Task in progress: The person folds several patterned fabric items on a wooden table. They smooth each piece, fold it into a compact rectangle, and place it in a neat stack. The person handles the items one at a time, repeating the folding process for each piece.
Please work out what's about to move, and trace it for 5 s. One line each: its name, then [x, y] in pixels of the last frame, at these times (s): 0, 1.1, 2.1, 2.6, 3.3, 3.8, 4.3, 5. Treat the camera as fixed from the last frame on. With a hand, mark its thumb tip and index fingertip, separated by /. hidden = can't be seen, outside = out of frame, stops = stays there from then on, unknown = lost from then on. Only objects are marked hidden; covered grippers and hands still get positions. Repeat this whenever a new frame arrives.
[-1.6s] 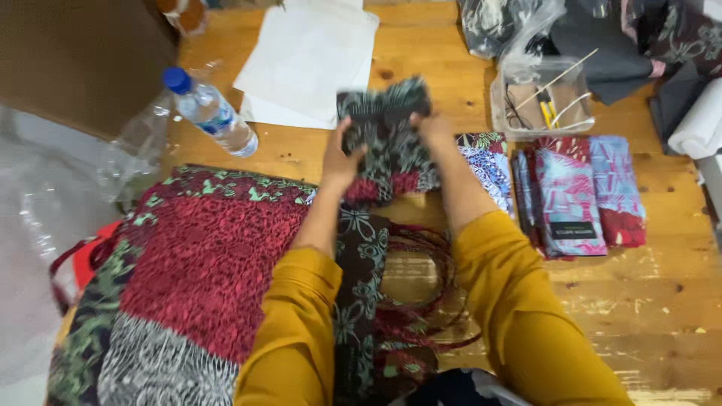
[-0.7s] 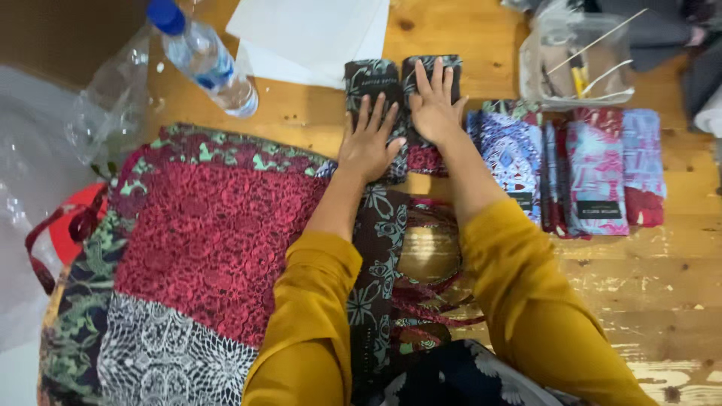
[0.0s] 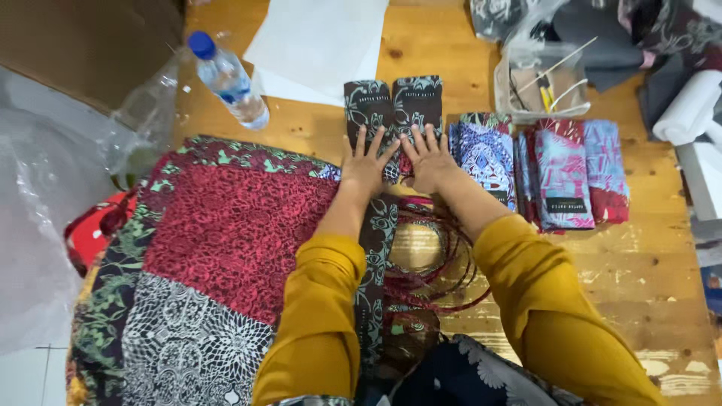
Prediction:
folded brown floral bag: [370, 127] [363, 124] [365, 119] [353, 119] [359, 127] [349, 126] stops
folded brown floral bag with red end: [419, 124] [419, 124] [419, 124] [419, 124] [424, 124] [420, 128] [410, 131] [401, 139]
left hand: [386, 187]/[396, 141] [351, 102]/[339, 99] [376, 147]/[365, 121] [351, 151]/[326, 118] [364, 170]/[350, 138] [360, 174]/[359, 129] [362, 170]/[373, 130] [376, 132]/[366, 103]
right hand: [404, 180]/[405, 130] [387, 140]/[388, 124] [376, 109]/[370, 104] [349, 118]/[357, 89] [384, 113]/[397, 93] [401, 120]/[412, 83] [424, 126]/[428, 99] [375, 148]/[388, 113]

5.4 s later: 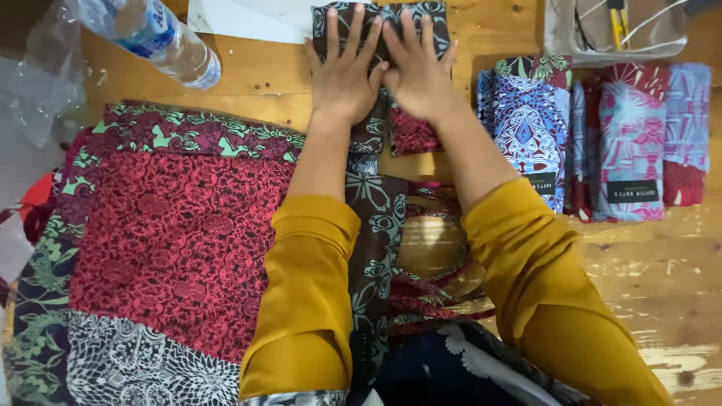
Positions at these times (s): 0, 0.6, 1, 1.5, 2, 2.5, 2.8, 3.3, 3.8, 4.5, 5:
left hand: [386, 64]/[382, 17] [384, 50]/[381, 11] [365, 134]/[355, 85] [343, 153]/[346, 103] [381, 250]/[389, 206] [405, 400]/[398, 372] outside/[403, 399] outside/[362, 391] outside/[341, 405] [147, 343]/[100, 335] [172, 336]/[134, 327]
right hand: [394, 72]/[393, 17] [401, 52]/[411, 18] [454, 68]/[456, 33] [481, 155]/[484, 125] [501, 304]/[499, 288] [434, 358]/[420, 329] [445, 378]/[432, 350] [441, 355]/[432, 334] [352, 277]/[352, 245] [409, 211]/[423, 157] [388, 89]/[401, 48]

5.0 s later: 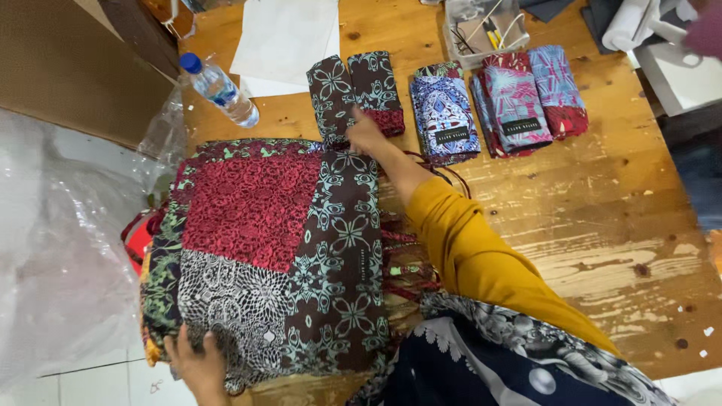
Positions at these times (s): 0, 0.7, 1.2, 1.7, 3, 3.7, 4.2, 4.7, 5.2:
red, brown and white patchwork tote bag: [282, 266] [282, 266] [282, 266] [282, 266] [276, 268] [270, 269] [317, 281] [337, 317] outside
right hand: [355, 129]/[360, 103] [361, 131]/[370, 106] [380, 120]/[390, 96] [334, 150]/[332, 126] [425, 255]/[412, 235] [370, 237]/[366, 225] [306, 310]/[292, 260] [326, 271]/[324, 259] outside

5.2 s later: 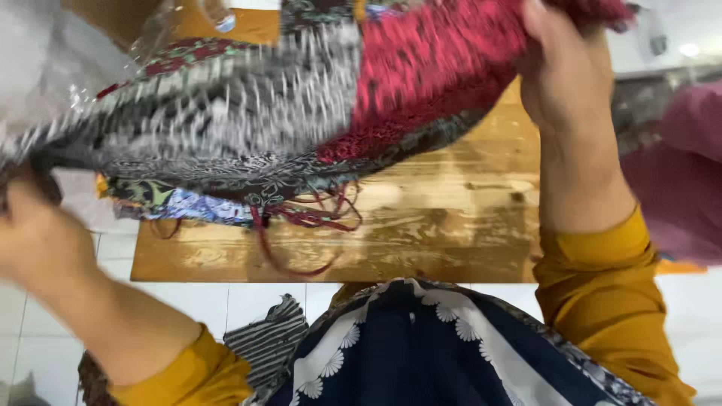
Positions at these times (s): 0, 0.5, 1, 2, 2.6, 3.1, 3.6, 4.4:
red, brown and white patchwork tote bag: [327, 107] [376, 66] [383, 12] [427, 178] [428, 151] [425, 166] [426, 179] [443, 196]
left hand: [27, 168]/[44, 160] [134, 45]/[133, 14] [213, 2]/outside [324, 124]/[312, 100] [342, 129]/[351, 120] [377, 182]/[369, 159] [344, 257]/[341, 240] [350, 274]/[349, 266]

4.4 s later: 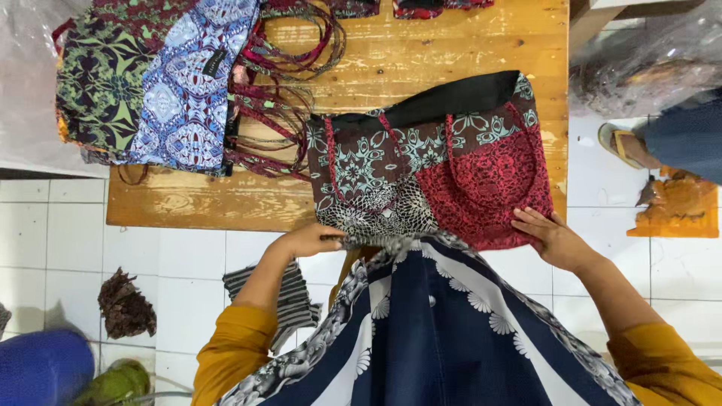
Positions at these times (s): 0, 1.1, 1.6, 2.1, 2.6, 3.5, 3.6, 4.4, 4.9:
red, brown and white patchwork tote bag: [423, 167] [394, 63] [394, 63] [394, 63] [394, 63] [422, 169] [425, 176] [425, 200] [433, 200]
left hand: [338, 244]/[340, 236] [323, 22]/outside [266, 16]/outside [346, 11]/outside [347, 8]/outside [344, 236]/[332, 214] [330, 246]/[304, 231] [345, 271]/[350, 253] [344, 260]/[366, 235]
right hand: [532, 244]/[513, 223] [332, 1]/outside [286, 21]/outside [367, 10]/[373, 5] [360, 39]/outside [491, 233]/[493, 202] [499, 266]/[494, 228] [540, 237]/[523, 221] [547, 232]/[535, 218]

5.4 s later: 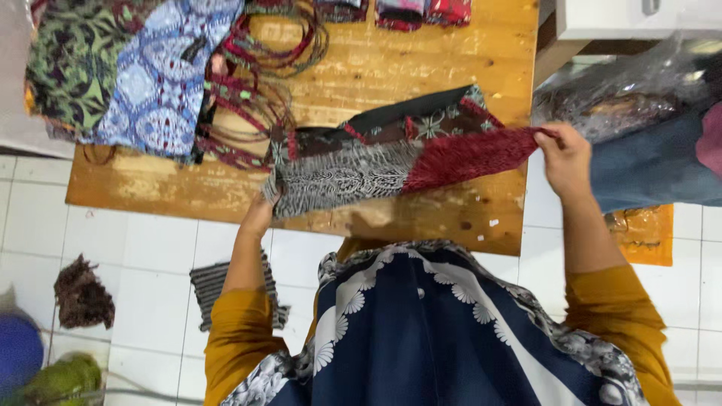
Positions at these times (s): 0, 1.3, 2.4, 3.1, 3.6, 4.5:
red, brown and white patchwork tote bag: [400, 158] [359, 74] [410, 76] [447, 28] [436, 45] [409, 96]
left hand: [279, 192]/[277, 187] [301, 150]/[296, 118] [438, 74]/[460, 53] [454, 44]/[450, 44] [454, 58]/[446, 55] [337, 188]/[327, 181]
right hand: [539, 138]/[540, 133] [465, 80]/[468, 73] [479, 68]/[483, 70] [455, 70]/[458, 62] [474, 77]/[478, 72] [427, 81]/[433, 57]

